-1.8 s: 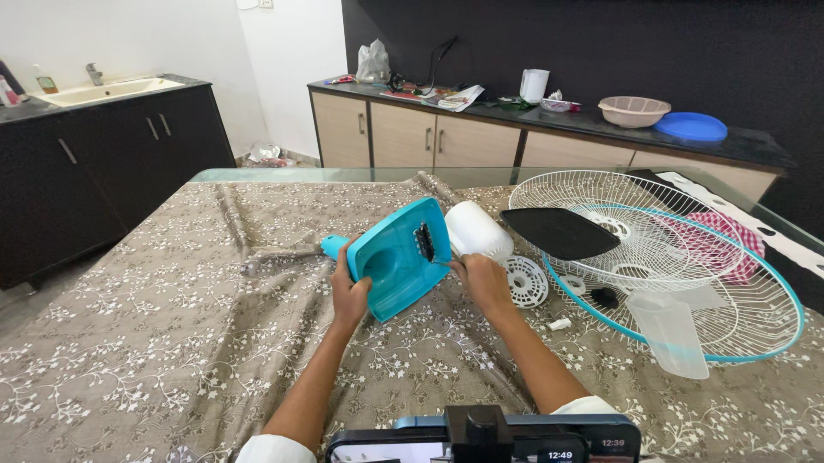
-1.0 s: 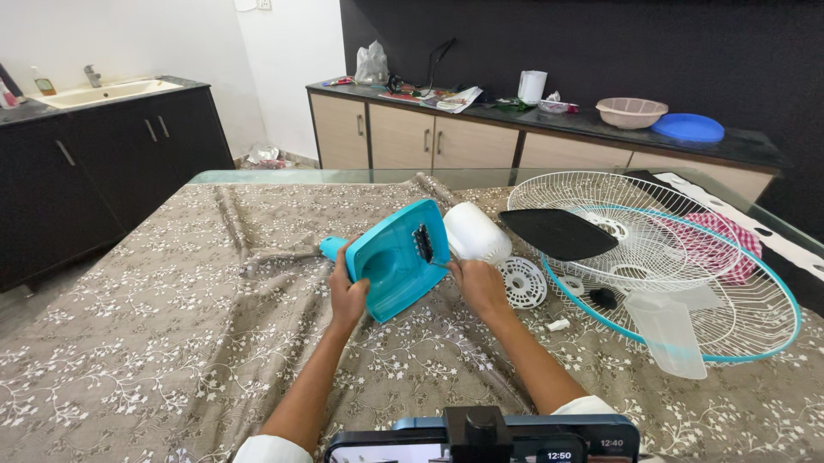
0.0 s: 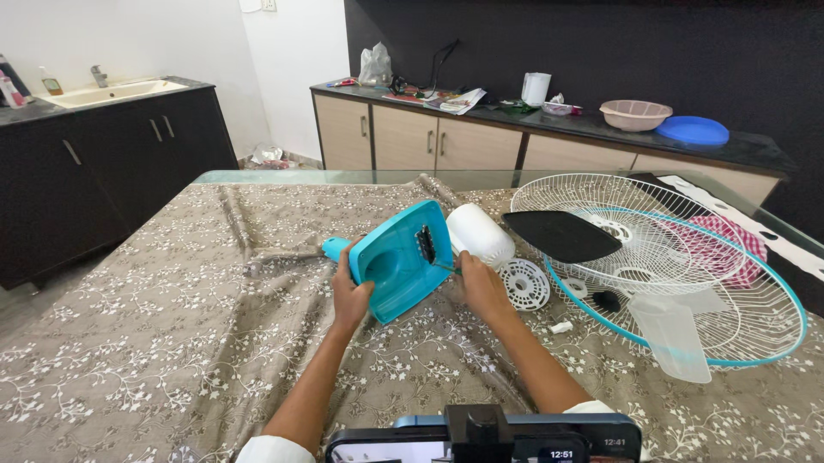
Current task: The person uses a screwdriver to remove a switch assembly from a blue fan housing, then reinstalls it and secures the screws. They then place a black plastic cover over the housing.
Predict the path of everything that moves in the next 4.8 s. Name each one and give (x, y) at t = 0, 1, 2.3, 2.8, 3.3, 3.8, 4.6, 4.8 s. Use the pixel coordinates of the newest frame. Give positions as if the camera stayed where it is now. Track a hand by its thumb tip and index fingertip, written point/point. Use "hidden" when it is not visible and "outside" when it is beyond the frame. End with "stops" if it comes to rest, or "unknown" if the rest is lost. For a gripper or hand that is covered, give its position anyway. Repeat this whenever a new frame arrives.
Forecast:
blue plastic fan base housing: (399, 261) (395, 259) (394, 260) (394, 261) (397, 263) (389, 267) (404, 285) (403, 285)
small green-handled screwdriver: (451, 269) (448, 265) (441, 263) (442, 265) (434, 276) (457, 250) (470, 259) (473, 258)
left hand: (367, 285)/(361, 239) (369, 268)/(357, 240) (361, 280)/(358, 237) (361, 282)/(359, 238) (361, 285)/(359, 241) (345, 279)/(346, 244) (357, 272)/(360, 252) (353, 280)/(355, 255)
right hand: (451, 279)/(461, 266) (451, 273)/(455, 263) (446, 270)/(448, 266) (450, 271)/(443, 265) (434, 282)/(426, 275) (457, 255)/(463, 253) (448, 275)/(452, 261) (449, 269)/(466, 265)

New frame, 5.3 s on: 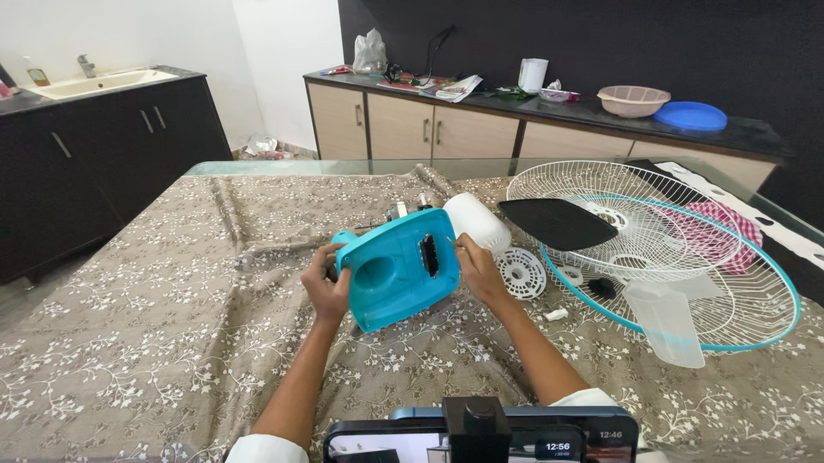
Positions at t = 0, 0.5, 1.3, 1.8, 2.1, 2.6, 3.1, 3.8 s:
small green-handled screwdriver: (456, 244) (451, 271) (452, 271) (439, 267) (438, 268) (448, 264) (476, 267) (482, 260)
left hand: (345, 265)/(344, 248) (343, 264)/(345, 240) (341, 263)/(341, 236) (343, 270)/(347, 241) (343, 273)/(350, 240) (347, 265)/(348, 236) (350, 254)/(348, 239) (360, 251)/(332, 233)
right hand: (458, 248)/(458, 254) (449, 277)/(450, 270) (445, 276)/(449, 268) (440, 272)/(443, 271) (439, 271)/(442, 270) (452, 270)/(451, 264) (478, 284)/(479, 276) (469, 273)/(483, 264)

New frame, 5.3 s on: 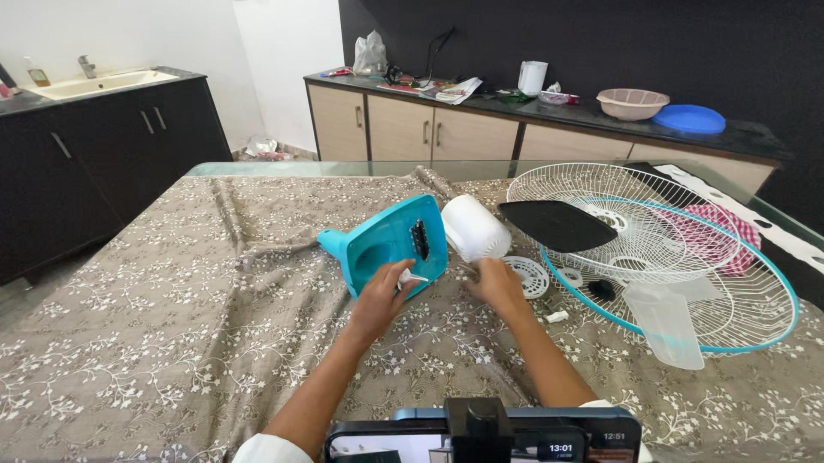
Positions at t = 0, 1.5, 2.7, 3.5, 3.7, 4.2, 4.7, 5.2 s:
blue plastic fan base housing: (393, 251) (392, 249) (394, 255) (398, 259) (395, 260) (393, 258) (385, 261) (383, 264)
small green-handled screwdriver: (469, 268) (460, 285) (454, 254) (459, 267) (457, 265) (456, 264) (453, 271) (451, 273)
white capacitor with wires: (406, 277) (383, 265) (370, 254) (368, 259) (377, 269) (376, 258) (383, 249) (373, 262)
left hand: (417, 283)/(411, 262) (395, 269)/(395, 250) (375, 254)/(369, 240) (384, 264)/(378, 249) (396, 274)/(393, 253) (389, 262)/(383, 237) (380, 265)/(377, 234) (377, 265)/(368, 253)
right hand: (460, 285)/(473, 276) (462, 296)/(462, 292) (452, 260)/(453, 252) (447, 266)/(450, 263) (448, 267)/(451, 264) (446, 267)/(449, 264) (441, 271)/(445, 267) (439, 274)/(442, 269)

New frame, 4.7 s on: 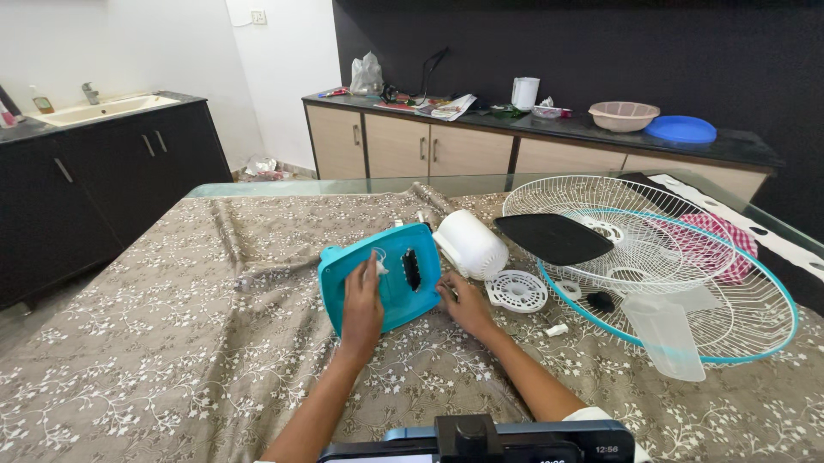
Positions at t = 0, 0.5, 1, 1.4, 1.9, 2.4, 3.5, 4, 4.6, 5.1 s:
small green-handled screwdriver: (449, 288) (447, 290) (449, 288) (408, 284) (396, 279) (392, 279) (397, 275) (398, 275) (389, 268) (387, 271)
white capacitor with wires: (379, 268) (369, 281) (367, 281) (365, 281) (364, 282) (361, 281) (365, 280) (368, 279) (365, 277) (361, 279)
left hand: (376, 283)/(372, 253) (373, 283)/(364, 272) (373, 283)/(357, 273) (372, 282)/(357, 275) (373, 284)/(358, 281) (369, 282)/(356, 280) (372, 281)/(360, 277) (373, 281)/(363, 276) (370, 279)/(361, 273) (369, 279)/(349, 260)
right hand: (438, 288)/(441, 284) (436, 291)/(438, 286) (438, 285)/(439, 281) (385, 285)/(391, 280) (376, 279)/(379, 273) (374, 280)/(377, 273) (379, 278)/(378, 271) (380, 275)/(382, 269) (375, 272)/(373, 267) (374, 273)/(372, 267)

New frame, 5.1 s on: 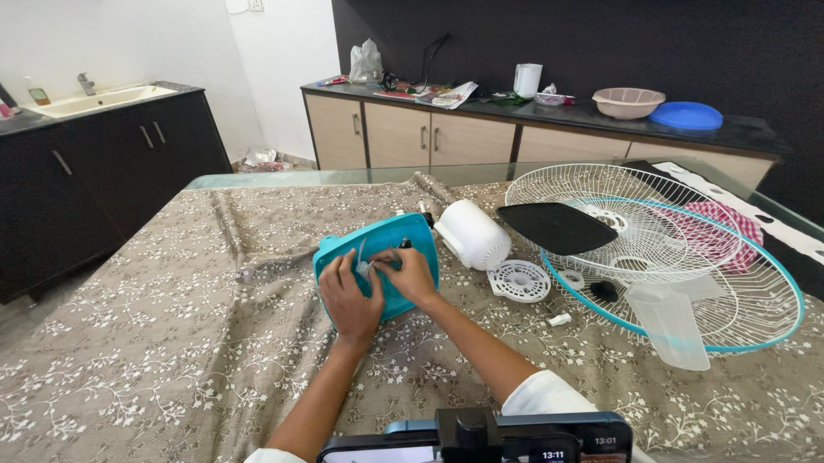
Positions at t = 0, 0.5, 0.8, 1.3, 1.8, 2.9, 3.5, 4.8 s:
left hand: (371, 270)/(351, 252) (371, 265)/(348, 240) (374, 270)/(362, 254) (374, 274)/(365, 261) (382, 291)/(369, 259) (382, 286)/(371, 256) stops
right hand: (376, 264)/(374, 258) (377, 265)/(374, 259) (378, 263)/(375, 257) (376, 264)/(377, 258) (382, 261)/(381, 256) (386, 261)/(383, 256) (381, 260)/(389, 241) (407, 277)/(406, 267)

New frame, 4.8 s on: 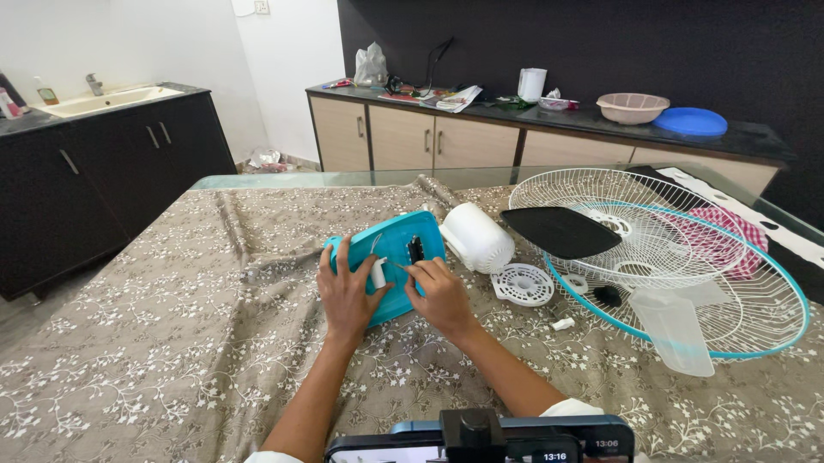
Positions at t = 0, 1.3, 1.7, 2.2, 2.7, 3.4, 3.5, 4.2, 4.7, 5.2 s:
right hand: (410, 278)/(409, 268) (397, 267)/(405, 269) (398, 274)/(401, 267) (388, 264)/(403, 271) (397, 273)/(402, 265) (401, 275)/(408, 262) (401, 273)/(408, 261) (398, 273)/(406, 264) (392, 273)/(403, 268) (389, 267)/(413, 275)

